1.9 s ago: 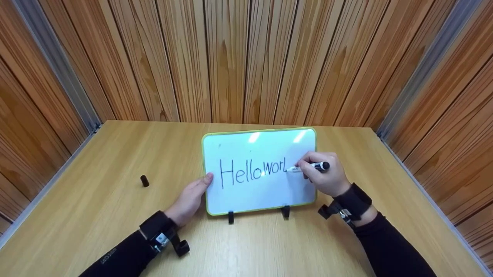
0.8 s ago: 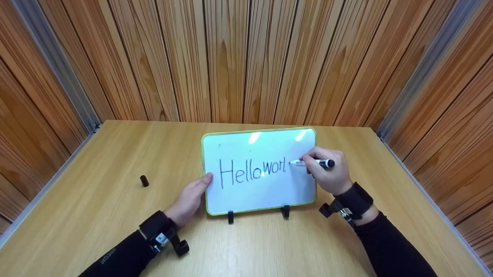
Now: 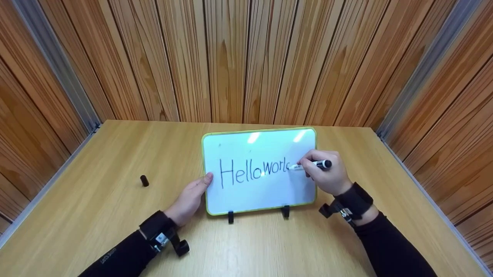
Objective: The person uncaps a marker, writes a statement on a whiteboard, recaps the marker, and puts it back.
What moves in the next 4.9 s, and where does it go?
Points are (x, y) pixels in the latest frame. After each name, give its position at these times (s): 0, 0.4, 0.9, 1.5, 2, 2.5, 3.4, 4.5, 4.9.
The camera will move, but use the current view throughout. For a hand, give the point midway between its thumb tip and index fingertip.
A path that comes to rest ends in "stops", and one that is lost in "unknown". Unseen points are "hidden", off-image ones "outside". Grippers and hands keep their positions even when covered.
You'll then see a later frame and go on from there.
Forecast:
white whiteboard marker: (311, 165) (311, 165) (313, 164) (314, 161) (314, 160) (312, 164) (313, 165) (321, 157) (321, 156)
right hand: (306, 165) (306, 164) (309, 163) (310, 159) (308, 158) (308, 162) (309, 164) (318, 154) (317, 153)

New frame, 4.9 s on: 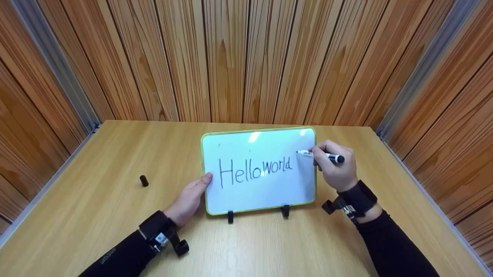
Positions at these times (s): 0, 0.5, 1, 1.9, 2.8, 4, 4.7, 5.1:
right hand: (317, 153) (315, 153) (315, 156) (313, 159) stops

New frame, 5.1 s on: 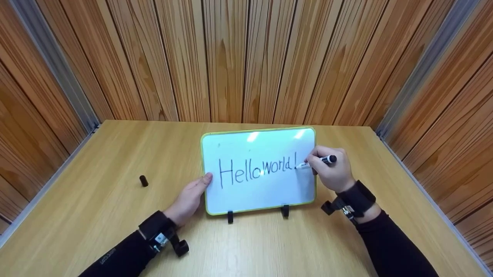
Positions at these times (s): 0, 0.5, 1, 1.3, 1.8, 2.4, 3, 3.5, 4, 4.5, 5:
white whiteboard marker: (317, 162) (319, 160) (307, 163) (291, 167) (263, 174) (236, 182) (224, 189) (228, 185) (232, 178) (236, 178) (239, 172)
black marker cap: (143, 181) (143, 181) (143, 181) (143, 181) hidden hidden hidden (174, 171) (191, 173) (202, 176) (209, 174)
left hand: (222, 175) (221, 174) (214, 176) (202, 177) (174, 161) (152, 168) (153, 178) (175, 167) (191, 171) (204, 174) (213, 175)
right hand: (312, 162) (314, 158) (302, 159) (286, 164) (258, 172) (229, 181) (217, 190) (222, 184) (228, 178) (232, 178) (236, 174)

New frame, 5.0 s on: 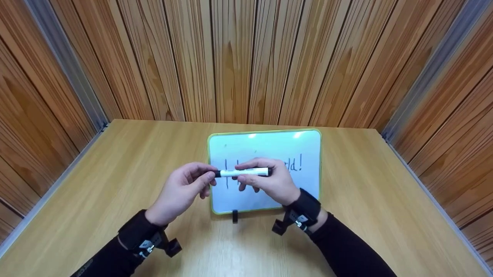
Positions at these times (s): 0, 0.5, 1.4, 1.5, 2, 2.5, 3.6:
white whiteboard marker: (244, 172) (249, 168) (254, 165) (259, 160) (323, 136) (360, 136) (348, 163)
black marker cap: (216, 174) (220, 170) (227, 164) (230, 160) (295, 126) (337, 121) (334, 155)
left hand: (219, 175) (224, 171) (229, 163) (225, 161) (193, 142) (168, 139) (164, 157)
right hand: (241, 174) (245, 170) (257, 165) (262, 162) (326, 136) (361, 133) (351, 165)

